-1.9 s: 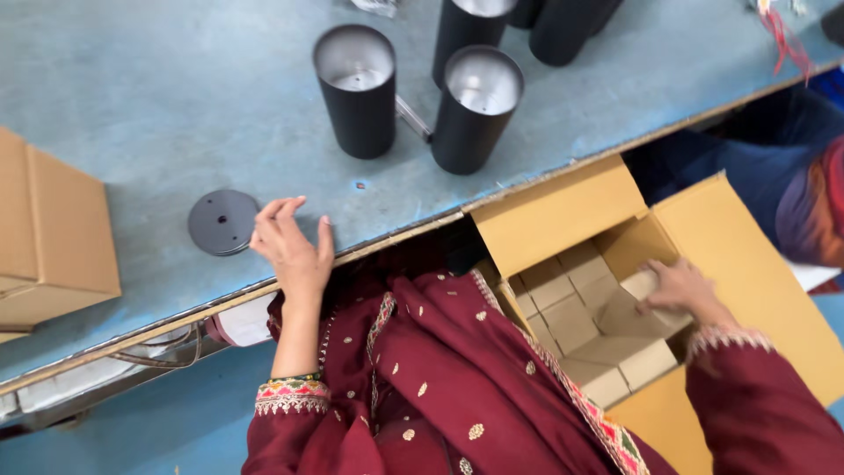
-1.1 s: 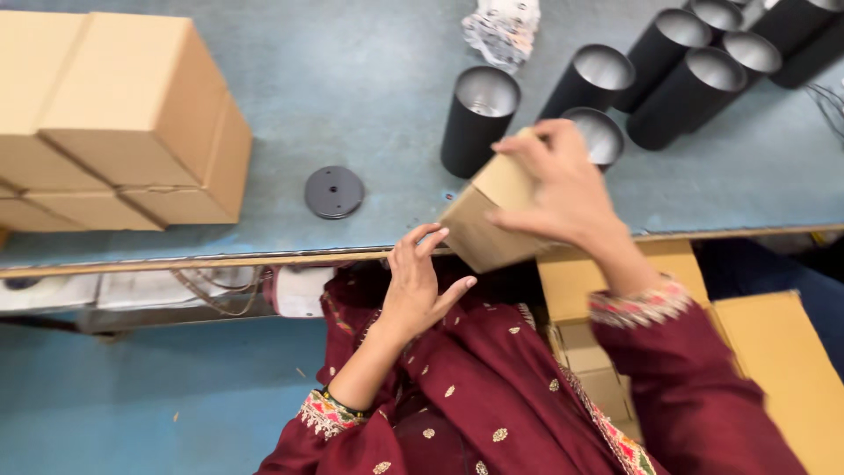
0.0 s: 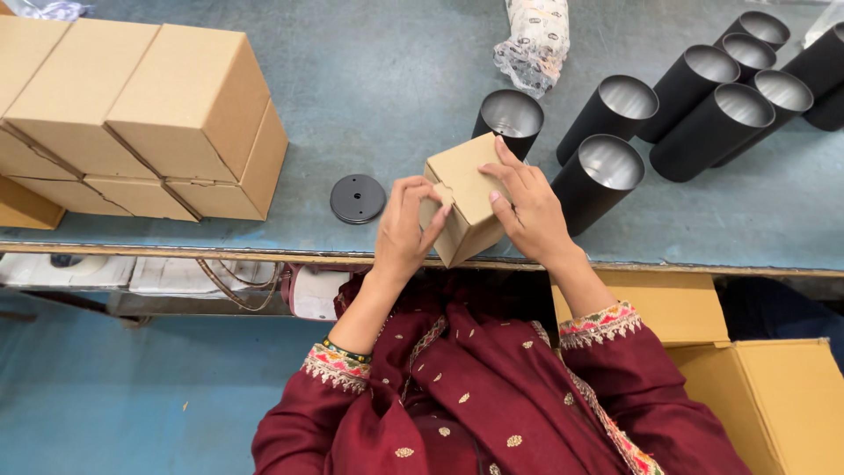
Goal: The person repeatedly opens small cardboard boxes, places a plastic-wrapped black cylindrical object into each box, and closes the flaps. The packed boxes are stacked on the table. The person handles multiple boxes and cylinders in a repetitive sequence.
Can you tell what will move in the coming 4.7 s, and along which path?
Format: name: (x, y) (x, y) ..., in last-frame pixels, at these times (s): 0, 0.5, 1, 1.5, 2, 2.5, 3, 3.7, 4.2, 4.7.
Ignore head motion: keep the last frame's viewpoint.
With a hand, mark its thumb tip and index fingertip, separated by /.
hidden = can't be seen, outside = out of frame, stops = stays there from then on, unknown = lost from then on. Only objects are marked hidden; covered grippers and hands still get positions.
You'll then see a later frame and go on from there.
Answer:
small brown cardboard box: (467, 198) (458, 198) (449, 202) (461, 201) (466, 201) (453, 208) (451, 209) (447, 219) stops
clear plastic bag: hidden hidden hidden hidden hidden hidden (461, 180) (463, 186) (463, 204) (457, 176)
left hand: (446, 210)/(433, 194) (435, 218)/(408, 196) (437, 229)/(412, 195) (436, 229)/(434, 208) (443, 224)/(429, 193) (451, 177)/(444, 145) (402, 156)/(417, 146) (444, 150)/(455, 144) (474, 197)/(475, 197) (438, 156)/(478, 124)
right hand: (493, 196)/(484, 170) (461, 193)/(476, 148) (443, 203)/(450, 143) (534, 83)/(502, 66) (545, 97)/(527, 95) (487, 230)/(470, 185) (504, 209)/(525, 182) (462, 222)/(457, 193) (481, 226)/(485, 214) (472, 195)/(475, 194)

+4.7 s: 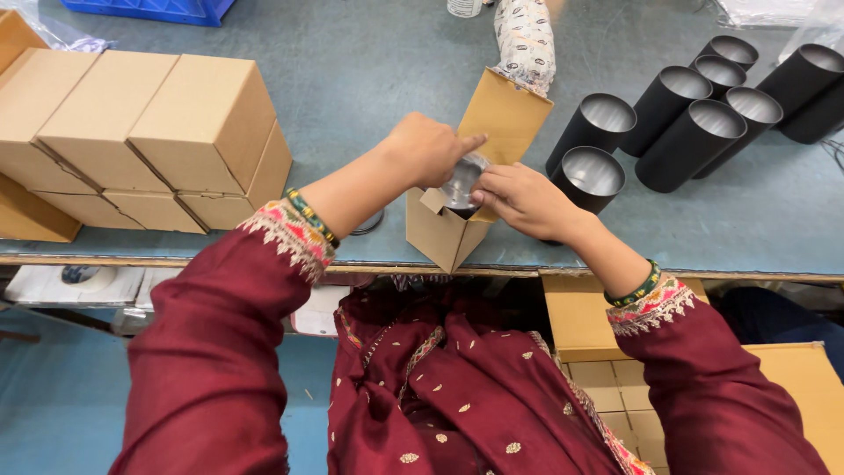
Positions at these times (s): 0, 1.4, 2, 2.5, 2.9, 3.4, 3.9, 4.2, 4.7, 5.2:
small brown cardboard box: (450, 222) (451, 224) (458, 212) (460, 205) (457, 205) (458, 204) (452, 201) (446, 197) (460, 197) (453, 201)
black metal cylinder: (463, 185) (479, 123) (656, 229) (595, 200) (600, 193) stops
clear plastic bag: (462, 182) (471, 157) (471, 157) (471, 157) (466, 141) (480, 199) (458, 186) (454, 182) hidden hidden
left hand: (442, 165)/(478, 135) (465, 232)/(419, 146) (462, 232)/(435, 172) (467, 228)/(438, 173) (476, 232)/(433, 138) (475, 190)/(468, 200) (447, 150)/(438, 155) (386, 109)/(381, 105) (479, 218)/(459, 164) (464, 225)/(456, 189)
right hand: (476, 199)/(479, 199) (494, 156)/(502, 130) (658, 232)/(677, 215) (581, 198)/(594, 184) (490, 188)/(498, 144) (552, 158)/(550, 150) (504, 182)/(504, 156) (501, 169)/(499, 148) (471, 161)/(494, 124) (458, 173)/(457, 151)

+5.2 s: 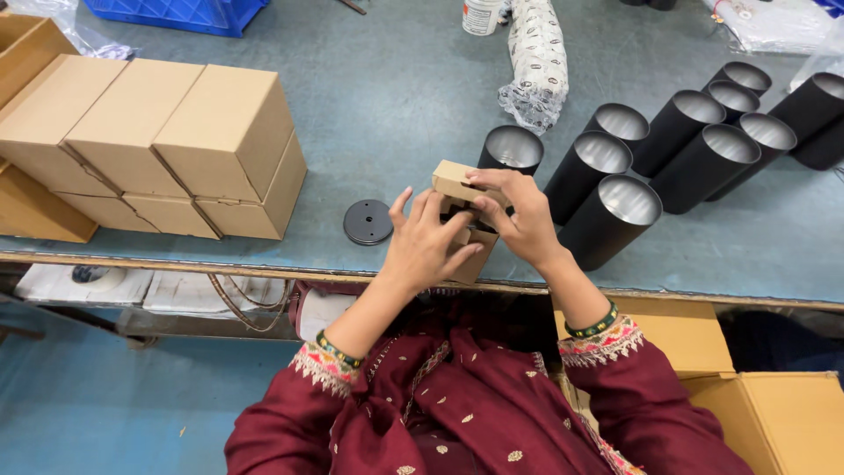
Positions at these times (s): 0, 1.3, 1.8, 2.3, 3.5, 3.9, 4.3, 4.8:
left hand: (477, 247)/(471, 213) (457, 230)/(429, 207) (461, 227)/(445, 185) (437, 250)/(442, 168) unknown
right hand: (475, 198)/(474, 177) (458, 242)/(465, 216) (463, 226)/(467, 218) (515, 279)/(512, 256) (616, 360)/(625, 350) (711, 467)/(725, 464) outside outside/(661, 466)

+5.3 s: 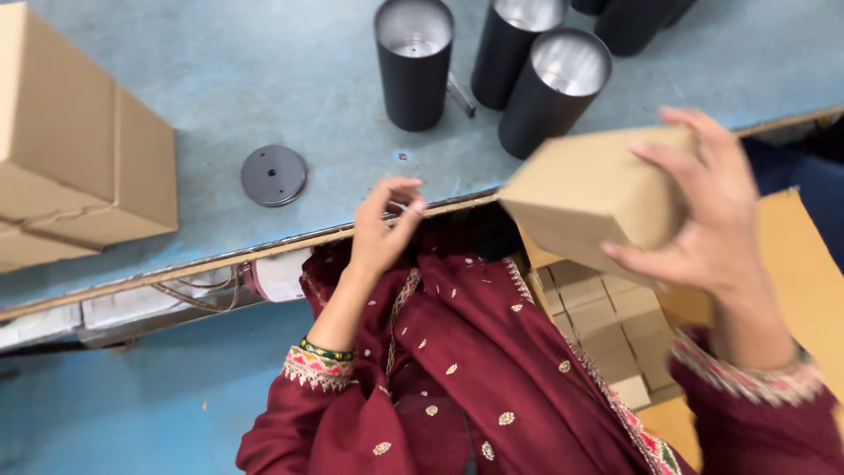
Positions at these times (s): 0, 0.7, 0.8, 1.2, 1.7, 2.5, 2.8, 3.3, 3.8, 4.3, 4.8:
small brown cardboard box: (596, 201) (425, 135) (426, 136) (426, 137) (428, 141) (442, 133) (443, 135) (431, 146) (427, 139) (428, 156) (428, 149)
left hand: (419, 205)/(414, 184) (439, 172)/(406, 119) (438, 173)/(403, 124) (408, 153)/(392, 147) (404, 163)/(382, 157) (412, 176)/(392, 147) (408, 162)/(388, 155) (409, 70)/(393, 47) (351, 78)/(369, 67) (411, 76)/(420, 65) (390, 90)/(384, 84)
right hand: (607, 244)/(641, 158) (431, 102)/(419, 63) (430, 100)/(417, 60) (429, 103)/(419, 62) (407, 129)/(419, 54) (511, 1)/outside (480, 24)/outside (471, 152)/(441, 93) (480, 129)/(498, 99) (504, 127)/(497, 113) (459, 124)/(463, 109)

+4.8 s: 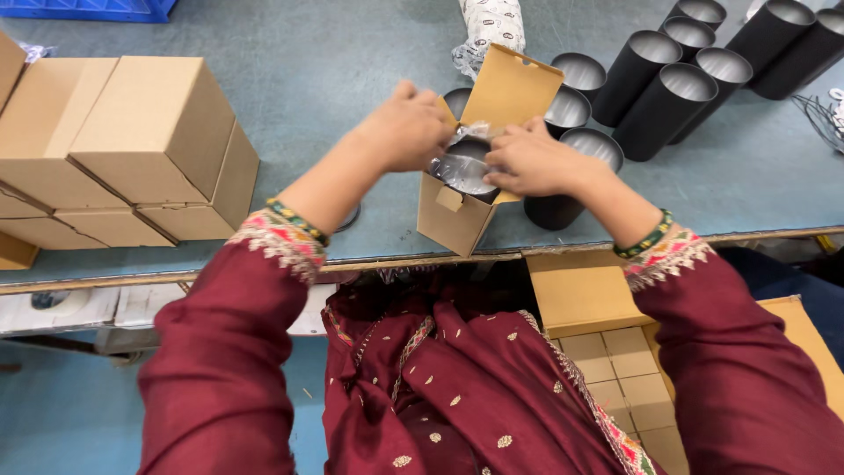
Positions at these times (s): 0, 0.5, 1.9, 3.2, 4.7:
small brown cardboard box: (462, 201) (464, 203) (457, 187) (474, 191) (472, 186)
black metal cylinder: (467, 172) (468, 167) (557, 216) (563, 166) (563, 166)
left hand: (439, 153)/(434, 148) (479, 227)/(463, 134) (454, 206)/(446, 163) (463, 191)/(462, 175) (481, 218)/(474, 177)
right hand: (490, 185)/(493, 175) (487, 192)/(476, 183) (558, 228)/(570, 211) (535, 167)/(508, 140) (519, 129)/(509, 122)

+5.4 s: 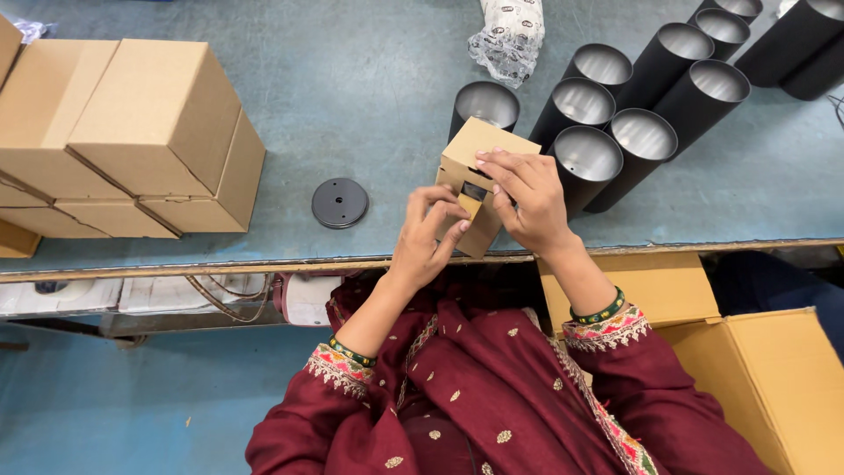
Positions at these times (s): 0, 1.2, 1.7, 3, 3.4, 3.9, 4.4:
small brown cardboard box: (484, 185) (490, 187) (489, 190) (486, 221) (25, 94) (70, 58) hidden
left hand: (467, 224)/(462, 214) (458, 176)/(439, 151) (488, 171)/(474, 126) (463, 256)/(498, 185) (74, 92)/outside (80, 119)/(78, 112) (421, 220)/(407, 187)
right hand: (498, 188)/(480, 165) (474, 210)/(485, 184) (474, 211)/(503, 182) (530, 283)/(542, 248) (557, 258)/(574, 240) (561, 282)/(570, 267) (600, 381)/(610, 374)

